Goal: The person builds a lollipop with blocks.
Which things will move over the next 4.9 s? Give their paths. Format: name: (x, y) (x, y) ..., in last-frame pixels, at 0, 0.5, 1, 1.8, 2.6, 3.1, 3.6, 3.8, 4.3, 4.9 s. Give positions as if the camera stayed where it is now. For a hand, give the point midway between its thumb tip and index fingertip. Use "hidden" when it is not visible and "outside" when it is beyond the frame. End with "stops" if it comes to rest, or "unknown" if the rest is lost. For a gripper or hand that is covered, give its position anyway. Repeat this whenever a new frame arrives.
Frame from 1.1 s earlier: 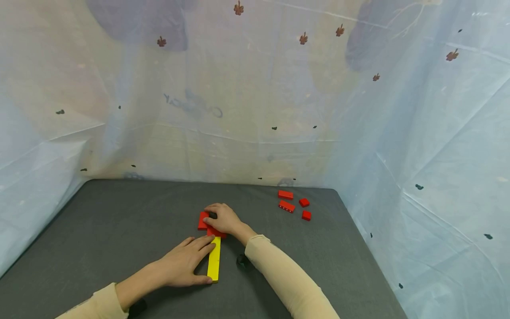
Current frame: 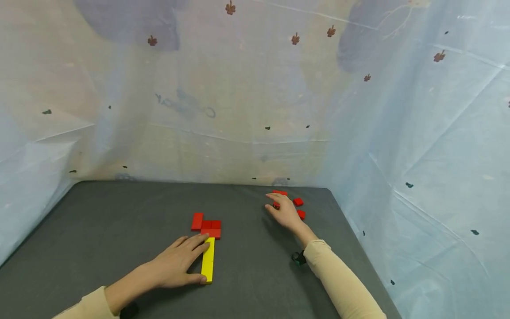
long red block: (281, 206) (281, 206) (279, 207) (276, 215) (257, 211) (237, 215) (227, 220) stops
right hand: (262, 201) (277, 208) (277, 209) (271, 214) (251, 211) (232, 215) (221, 220) (220, 222) stops

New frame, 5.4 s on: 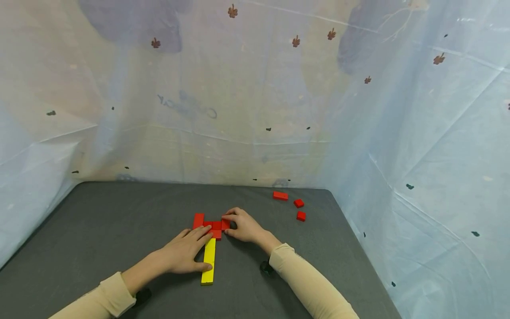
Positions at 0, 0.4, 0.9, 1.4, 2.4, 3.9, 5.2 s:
small square red block: (301, 216) (301, 216) (301, 216) (301, 216) (301, 215) (249, 208) (211, 215)
right hand: (219, 226) (223, 222) (258, 211) (291, 211) (298, 216) (245, 209) (207, 215)

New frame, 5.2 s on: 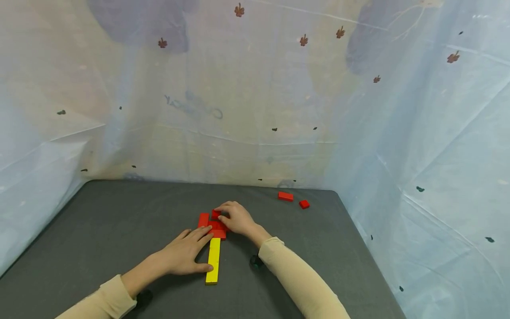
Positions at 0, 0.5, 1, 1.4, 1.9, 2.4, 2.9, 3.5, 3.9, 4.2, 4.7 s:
right hand: (213, 215) (210, 217) (210, 218) (213, 216) (238, 209) (274, 206) (296, 204) (302, 204) (303, 204) (304, 204) (296, 202)

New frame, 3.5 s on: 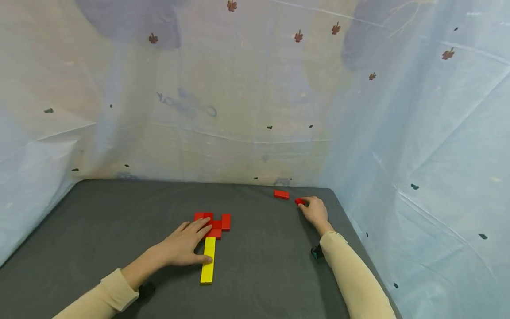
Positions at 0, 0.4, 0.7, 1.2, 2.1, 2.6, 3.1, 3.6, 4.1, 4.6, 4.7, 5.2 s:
small square red block: (300, 202) (300, 201) (300, 202) (294, 200) (256, 205) (236, 210) (221, 212) (218, 214) stops
right hand: (298, 202) (298, 202) (299, 202) (291, 201) (253, 207) (233, 211) (218, 214) stops

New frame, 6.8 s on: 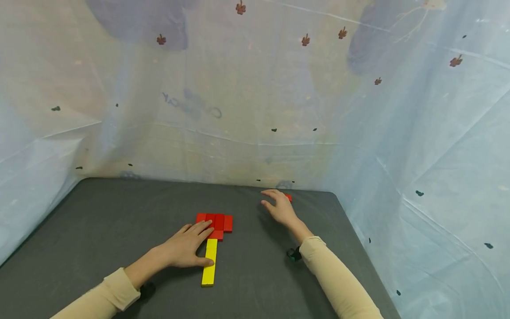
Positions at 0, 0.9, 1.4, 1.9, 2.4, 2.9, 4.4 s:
long red block: (288, 198) (288, 198) (284, 198) (281, 201) (268, 202) (245, 205) (213, 210)
right hand: (258, 198) (284, 196) (284, 199) (281, 202) (267, 203) (244, 204) (215, 211)

